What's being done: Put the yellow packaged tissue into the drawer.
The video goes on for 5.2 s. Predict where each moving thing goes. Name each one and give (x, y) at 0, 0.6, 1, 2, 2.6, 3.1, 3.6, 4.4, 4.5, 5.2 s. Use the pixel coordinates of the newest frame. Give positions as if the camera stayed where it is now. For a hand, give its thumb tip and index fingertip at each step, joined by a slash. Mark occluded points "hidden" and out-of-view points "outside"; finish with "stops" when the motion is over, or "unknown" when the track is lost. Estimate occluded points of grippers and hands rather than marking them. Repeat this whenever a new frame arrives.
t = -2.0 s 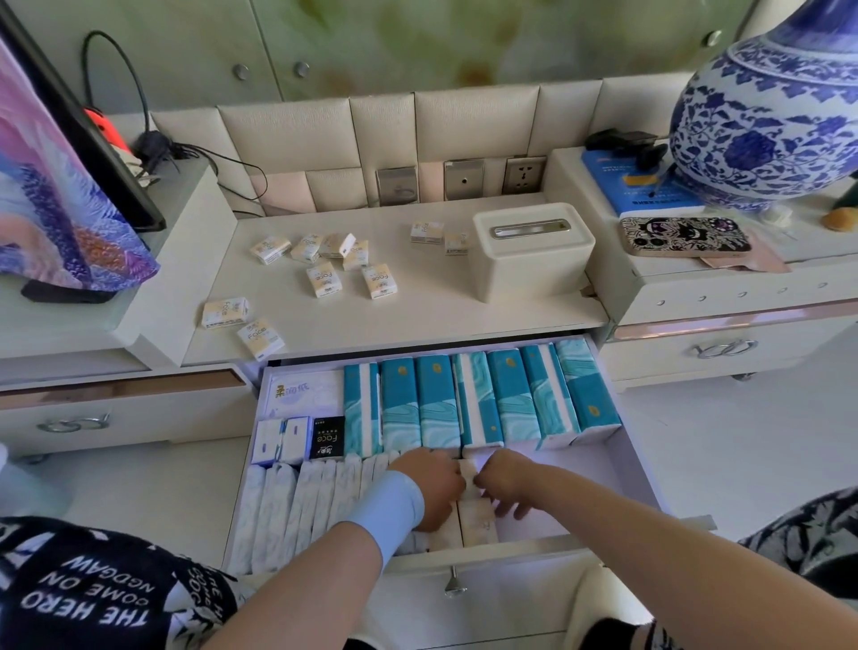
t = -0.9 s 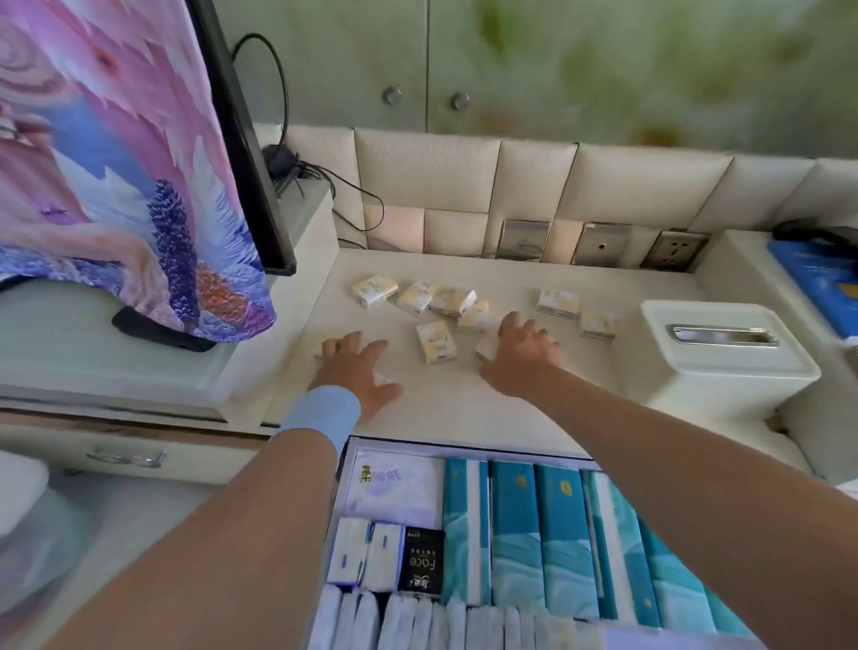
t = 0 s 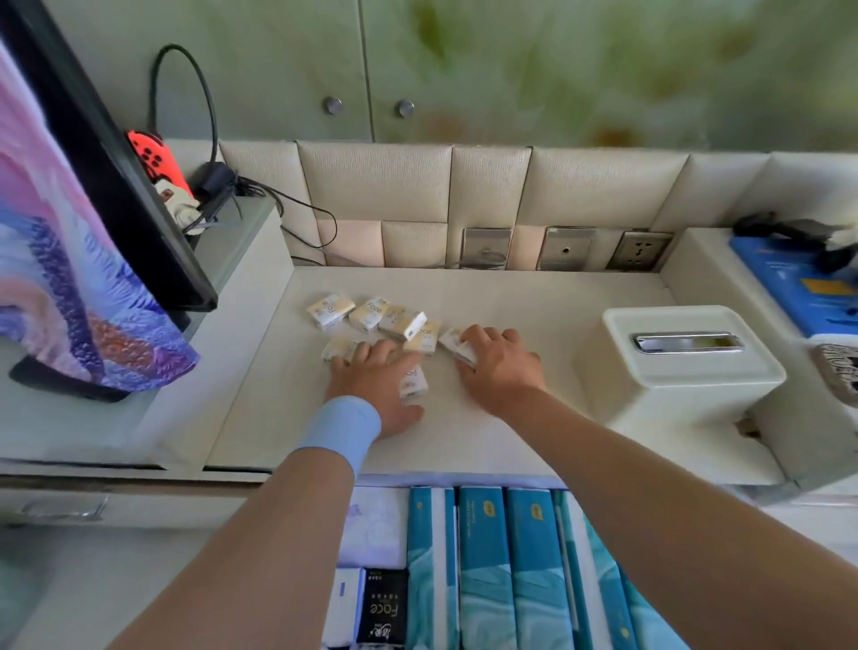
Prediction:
bunch of yellow tissue packs: (406, 381) (455, 462) (526, 635) outside outside outside outside outside outside outside
bunch of yellow tissue packs: (459, 346) (528, 490) outside outside outside outside stops
left hand: (420, 400)/(419, 348) (457, 472)/(458, 444) (522, 643)/(525, 592) outside outside outside outside/(584, 619) outside outside outside
right hand: (462, 355)/(469, 338) (528, 501)/(522, 466) outside outside outside outside outside outside outside outside

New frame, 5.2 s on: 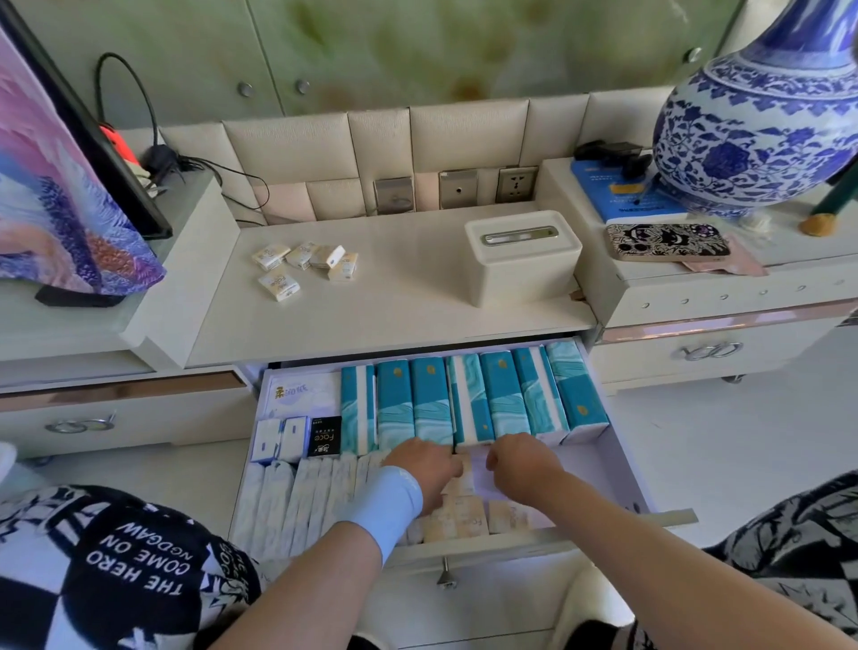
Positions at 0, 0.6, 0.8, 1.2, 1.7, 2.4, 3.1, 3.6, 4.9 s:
bunch of yellow tissue packs: (507, 516) (505, 516) (498, 490) (510, 473) (478, 464) (460, 470) stops
yellow tissue pack: (271, 255) (271, 255) (271, 255) (271, 255) (271, 255) (271, 255) (271, 255) (271, 255) (343, 279)
yellow tissue pack: (302, 253) (302, 253) (302, 253) (302, 253) (302, 253) (302, 253) (302, 253) (302, 253) (353, 306)
yellow tissue pack: (327, 256) (327, 256) (327, 256) (327, 256) (327, 256) (327, 256) (327, 256) (327, 256) (363, 294)
left hand: (433, 484)/(447, 466) (474, 500)/(485, 478) (490, 500)/(495, 461) (464, 470)/(477, 453) (458, 521)/(465, 495) (450, 521)/(461, 473) (406, 401)/(410, 378) (294, 297)/(281, 266) (364, 314)/(358, 284)
right hand: (503, 465)/(492, 463) (510, 530)/(507, 501) (502, 508)/(500, 487) (509, 484)/(501, 478) (485, 467)/(484, 472) (471, 478)/(480, 499) (439, 389)/(443, 404) (333, 290)/(329, 258) (371, 306)/(364, 298)

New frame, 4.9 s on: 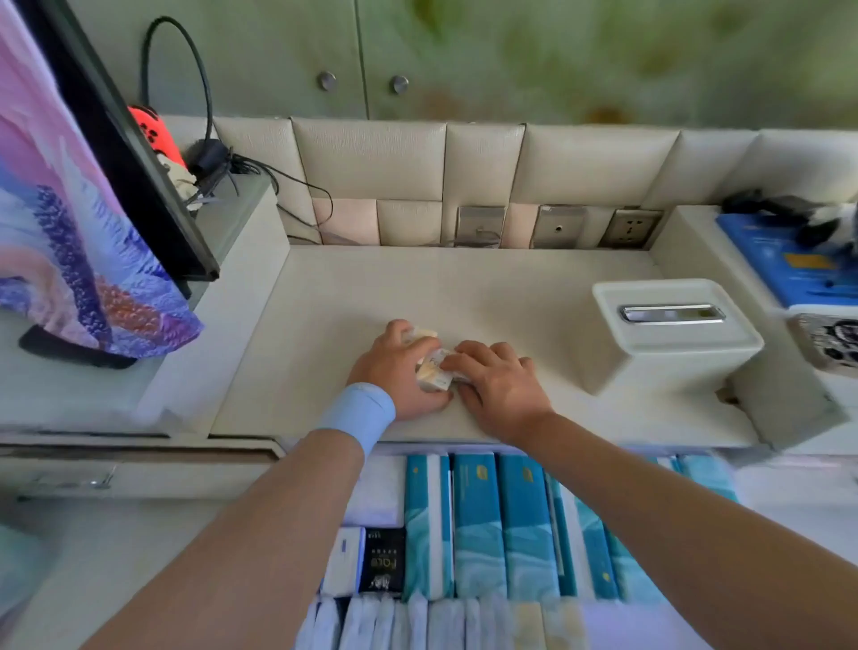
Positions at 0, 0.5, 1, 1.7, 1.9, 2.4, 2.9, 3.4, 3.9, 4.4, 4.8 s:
yellow tissue pack: hidden (450, 570) (450, 570) (450, 570) (450, 570) (450, 570) (450, 570) (450, 570) (438, 572) (397, 586) (394, 584)
yellow tissue pack: (421, 338) (476, 447) (502, 523) (499, 523) (499, 523) (499, 523) (499, 523) (499, 523) (495, 546) (538, 574) (592, 649)
yellow tissue pack: (432, 375) (473, 496) (480, 608) (500, 617) (505, 616) (540, 620) outside outside stops
yellow tissue pack: (448, 362) (514, 508) (568, 512) (588, 561) (595, 575) (611, 613) outside outside outside outside hidden
yellow tissue pack: hidden (499, 525) (554, 614) (552, 638) (553, 632) hidden hidden hidden hidden hidden hidden
left hand: (448, 392)/(440, 346) (486, 524)/(488, 484) (507, 646)/(499, 562) outside/(492, 584) outside/(512, 597) (534, 614)/(533, 580) outside/(555, 593) (523, 603)/(526, 570) (433, 577)/(426, 537) (385, 588)/(401, 540) (465, 583)/(458, 553)
right hand: (458, 383)/(447, 367) (513, 519)/(494, 481) (577, 512)/(562, 484) outside outside/(552, 591) (628, 591)/(613, 579) outside (578, 572)/(562, 546) (486, 558)/(493, 530) (538, 609)/(521, 525) outside/(562, 601)

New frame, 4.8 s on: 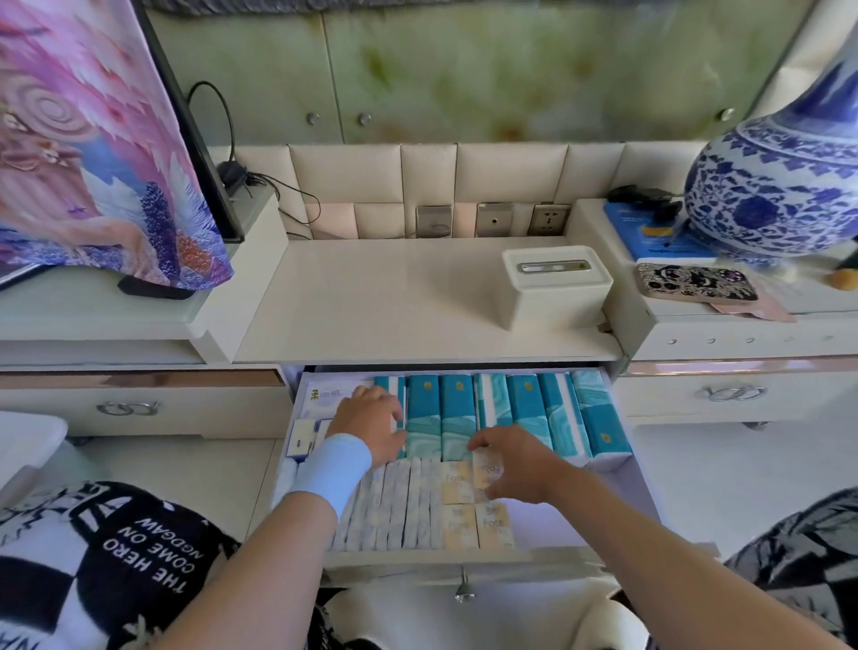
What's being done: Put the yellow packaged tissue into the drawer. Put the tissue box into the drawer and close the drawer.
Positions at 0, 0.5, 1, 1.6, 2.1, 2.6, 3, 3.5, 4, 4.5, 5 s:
white tissue box: (554, 287) (554, 287) (554, 287) (554, 287) (554, 287) (551, 277) (553, 274) (530, 327) (598, 455) (636, 511) (626, 519)
yellow tissue pack: (369, 434) (387, 438) stops
left hand: (404, 429)/(402, 416) (468, 497)/(468, 473) (479, 493)/(477, 473) (487, 519)/(481, 479) (511, 353)/(510, 344) (507, 298)/(498, 266) (515, 306)/(505, 269) (502, 356)/(485, 290) (555, 482)/(551, 385) (569, 490)/(568, 427) (543, 526)/(542, 473)
right hand: (486, 493)/(470, 443) (491, 478)/(503, 466) (487, 484)/(501, 500) (505, 498)/(507, 508) (539, 344)/(530, 339) (558, 306)/(546, 280) (546, 297)/(536, 266) (538, 357)/(518, 320) (602, 492)/(568, 429) (607, 509)/(588, 482) (599, 523)/(583, 504)

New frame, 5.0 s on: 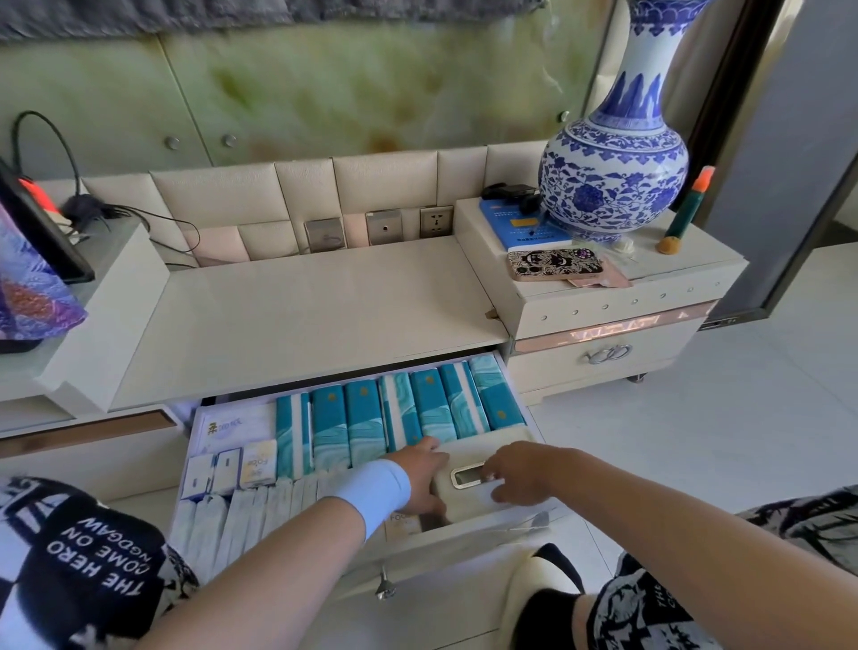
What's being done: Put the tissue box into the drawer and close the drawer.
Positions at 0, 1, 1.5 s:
white tissue box: (488, 480) (444, 407) (444, 407)
white drawer: (369, 465) (359, 442) (352, 423)
left hand: (445, 507)/(444, 458) (382, 486)/(390, 450) (354, 443)/(356, 468)
right hand: (492, 491)/(481, 478) (446, 468)/(467, 449) (455, 434)/(446, 443)

